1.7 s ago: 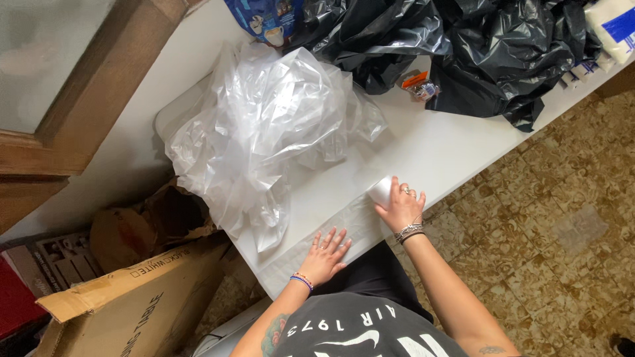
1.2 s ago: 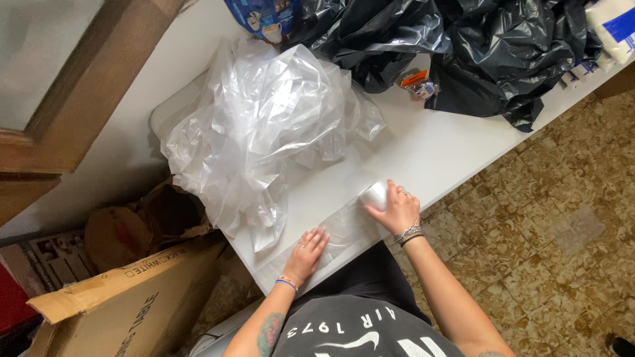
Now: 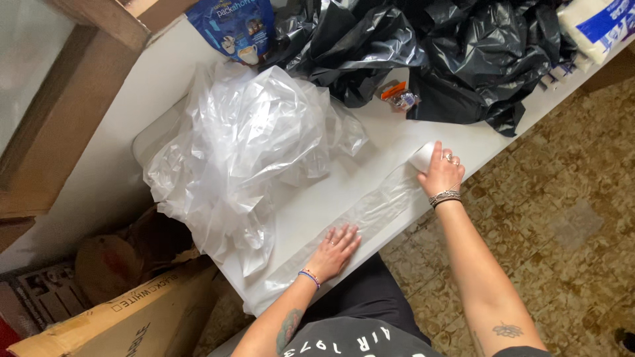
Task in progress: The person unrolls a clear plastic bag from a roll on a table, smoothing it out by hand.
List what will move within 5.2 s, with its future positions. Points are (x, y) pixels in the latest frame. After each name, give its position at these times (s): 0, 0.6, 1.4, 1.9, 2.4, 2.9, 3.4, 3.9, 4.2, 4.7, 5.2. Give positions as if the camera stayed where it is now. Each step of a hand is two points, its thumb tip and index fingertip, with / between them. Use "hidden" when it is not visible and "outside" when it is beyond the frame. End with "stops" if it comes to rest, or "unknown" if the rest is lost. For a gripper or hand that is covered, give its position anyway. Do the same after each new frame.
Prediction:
roll of clear plastic bags: (425, 159) (412, 167) (388, 191) (422, 157) (418, 165) (402, 178) (387, 192) (373, 201) (398, 181) (432, 156) (432, 155)
left hand: (352, 256)/(362, 239) (349, 257)/(353, 234) (349, 256)/(354, 234) (361, 258)/(364, 232) (360, 254)/(362, 230) (362, 257)/(363, 229) (362, 257)/(363, 229) (360, 259)/(362, 233) (359, 265)/(362, 239) (323, 259)/(318, 245) (300, 262)/(308, 258)
right hand: (420, 174)/(439, 143) (408, 180)/(427, 154) (382, 208)/(402, 172) (420, 172)/(435, 143) (413, 176)/(435, 148) (394, 190)/(416, 165) (381, 208)/(402, 176) (364, 216)/(386, 188) (388, 193)/(409, 178) (428, 169)/(447, 145) (427, 169)/(449, 143)

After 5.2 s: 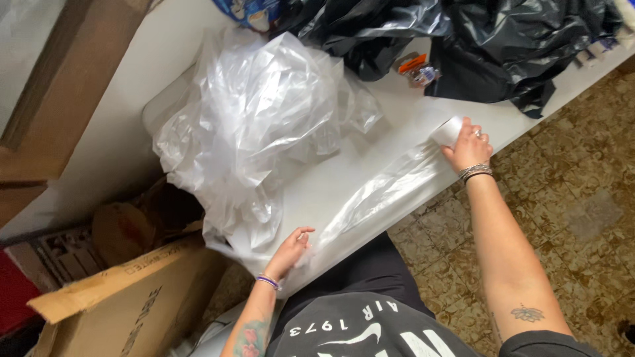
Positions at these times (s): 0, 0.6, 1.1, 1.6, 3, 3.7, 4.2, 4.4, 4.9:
roll of clear plastic bags: (449, 133) (449, 132) (448, 133) (448, 132) (445, 133) (474, 131) (471, 129) (470, 127) (474, 123)
left hand: (306, 235)/(314, 232) (256, 250)/(252, 257) (282, 256)/(284, 242) (285, 251)/(286, 253) (259, 270)/(264, 271) (250, 281)/(229, 285) (222, 288)/(228, 288) (217, 298)/(229, 296) (214, 274)/(220, 273)
right hand: (442, 148)/(468, 120) (443, 146)/(468, 117) (444, 147)/(469, 119) (444, 148)/(469, 118) (439, 149)/(465, 118) (466, 145)/(490, 119) (463, 142)/(488, 116) (462, 142)/(487, 117) (464, 139)/(489, 109)

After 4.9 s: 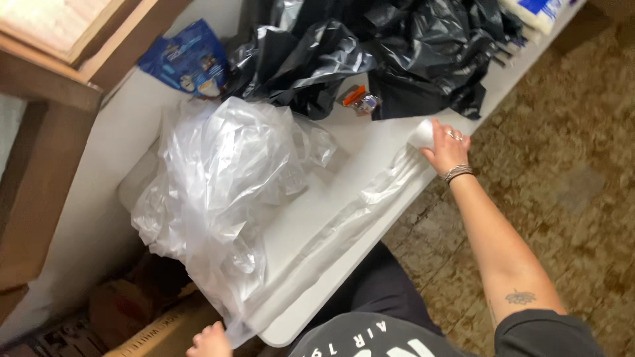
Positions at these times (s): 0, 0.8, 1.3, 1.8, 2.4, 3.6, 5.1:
left hand: (215, 335)/(221, 332) (282, 300)/(270, 301) (275, 311)/(264, 314) (275, 325)/(261, 318) (277, 312)/(264, 309) (327, 261)/(326, 260) (401, 218)/(400, 193)
right hand: (421, 150)/(434, 120) (354, 227)/(359, 196) (360, 227)/(359, 203) (338, 248)/(340, 217) (370, 228)/(375, 234) (430, 148)/(433, 140) (429, 159)/(444, 127)

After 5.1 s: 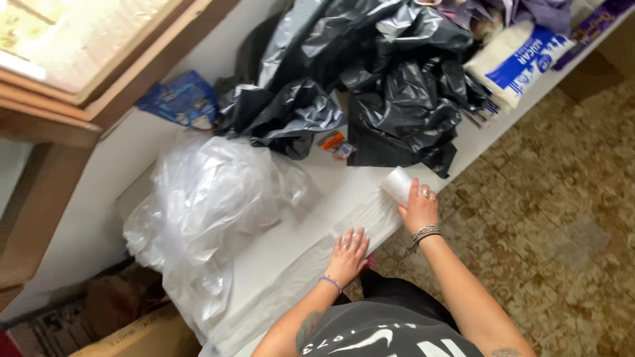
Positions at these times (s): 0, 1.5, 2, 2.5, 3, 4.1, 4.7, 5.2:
roll of clear plastic bags: (399, 185) (406, 171) (404, 173) (403, 175) (391, 187) (374, 206) (371, 214) (368, 219)
left hand: (367, 262)/(368, 237) (297, 302)/(278, 281) (302, 300)/(279, 282) (302, 300)/(278, 282) (301, 298)/(277, 280) (291, 303)/(280, 286) (286, 306)/(276, 287) (273, 317)/(260, 305)
right hand: (400, 209)/(416, 180) (403, 186)/(420, 156) (404, 188)/(416, 158) (405, 192)/(413, 160) (392, 194)/(400, 171) (367, 207)/(381, 180) (377, 197)/(382, 187) (372, 204)/(382, 189)

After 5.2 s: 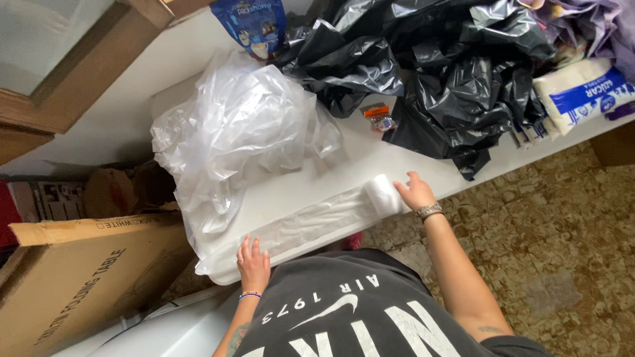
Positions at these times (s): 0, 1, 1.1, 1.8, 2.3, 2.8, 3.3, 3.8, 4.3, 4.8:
roll of clear plastic bags: (384, 195) (370, 201) (367, 204) (353, 202) (336, 209) (342, 206) (389, 193) (405, 180) (410, 172) (411, 171)
left hand: (266, 252)/(258, 237) (253, 253)/(255, 247) (244, 255)/(246, 249) (218, 251)/(223, 245) (231, 252)/(227, 240) (241, 257)/(231, 254) (239, 237)/(243, 235) (194, 236)/(196, 220) (190, 236)/(193, 233) (167, 208)/(167, 199)
right hand: (393, 183)/(406, 174) (374, 201)/(384, 194) (374, 202)/(383, 195) (353, 210)/(365, 203) (331, 219)/(351, 205) (337, 221)/(357, 200) (382, 204)/(400, 186) (398, 192)/(416, 176) (402, 185)/(421, 169) (402, 184)/(425, 171)

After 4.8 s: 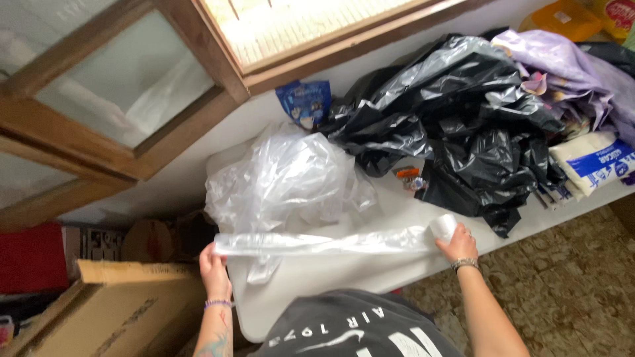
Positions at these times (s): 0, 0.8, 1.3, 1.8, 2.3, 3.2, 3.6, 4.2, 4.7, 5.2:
roll of clear plastic bags: (443, 228) (446, 230) (449, 231) (451, 234) (452, 236) (455, 231) (453, 229) (454, 232) (453, 237) (470, 239)
crumpled heap of clear plastic: (286, 186) (286, 186) (286, 186) (286, 186) (286, 189) (257, 233) (237, 256) (229, 258) stops
left hand: (215, 253)/(216, 245) (231, 254)/(231, 253) (254, 267)/(254, 255) (267, 225)/(257, 216) (295, 213)/(297, 202) (241, 274)/(240, 274) (207, 303)/(202, 305) (280, 294)/(282, 285) (229, 300)/(234, 299) (237, 304)/(234, 310)
right hand: (436, 241)/(458, 228) (436, 240)/(460, 229) (437, 241)/(464, 232) (440, 244)/(466, 233) (441, 246)/(467, 235) (444, 242)/(471, 231) (443, 240)/(468, 228) (444, 244)/(469, 232) (445, 246)/(461, 234) (463, 247)/(477, 235)

